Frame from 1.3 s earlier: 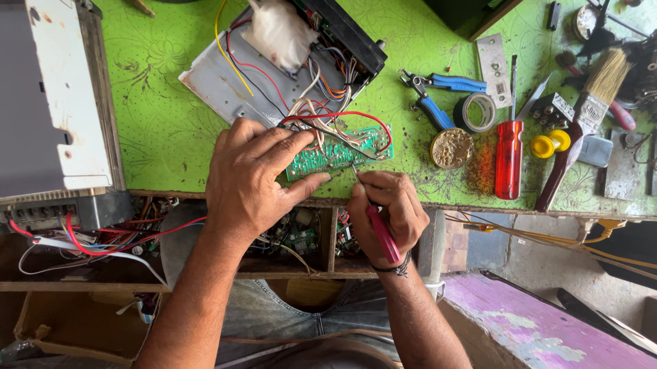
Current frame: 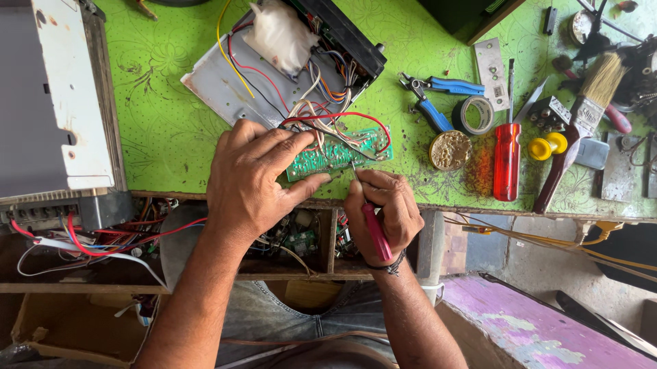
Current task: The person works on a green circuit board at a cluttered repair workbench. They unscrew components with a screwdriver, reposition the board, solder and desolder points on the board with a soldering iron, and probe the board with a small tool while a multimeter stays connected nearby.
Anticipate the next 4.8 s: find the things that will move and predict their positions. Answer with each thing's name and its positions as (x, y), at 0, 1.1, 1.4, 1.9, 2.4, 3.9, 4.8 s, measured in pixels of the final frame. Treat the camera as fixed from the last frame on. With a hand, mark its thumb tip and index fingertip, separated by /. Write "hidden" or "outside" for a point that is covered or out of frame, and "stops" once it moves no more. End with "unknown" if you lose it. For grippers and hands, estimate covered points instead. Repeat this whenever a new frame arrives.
small pink-handled screwdriver: (374, 222) (371, 222) (372, 220) (374, 218) (373, 220) (352, 220) (383, 225)

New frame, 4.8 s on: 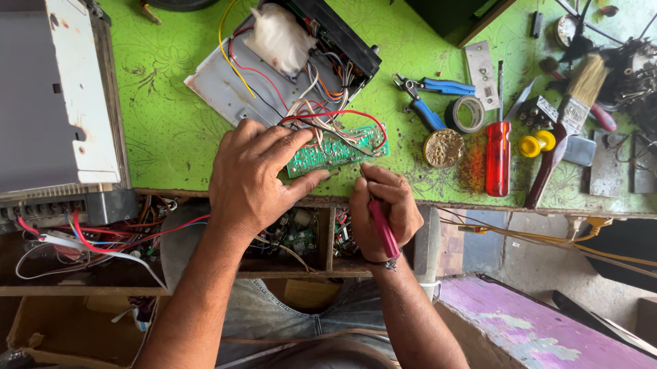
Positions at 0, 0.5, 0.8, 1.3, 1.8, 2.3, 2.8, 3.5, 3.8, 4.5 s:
green circuit board with wires: (336, 152) (336, 151) (336, 152) (333, 151) (324, 151) (325, 150) (323, 159) stops
small pink-handled screwdriver: (380, 219) (373, 213) (374, 215) (371, 192) (380, 167) (385, 144) (376, 158) (373, 140) (376, 142) (382, 140)
right hand: (360, 177)/(373, 186) (356, 173)/(369, 180) (357, 175)/(369, 183) (354, 160)/(360, 154) (349, 149)/(367, 139) (365, 130)/(374, 121) (335, 157)/(360, 134) (345, 133)/(355, 124) (347, 134)/(361, 120) (351, 134)/(361, 123)

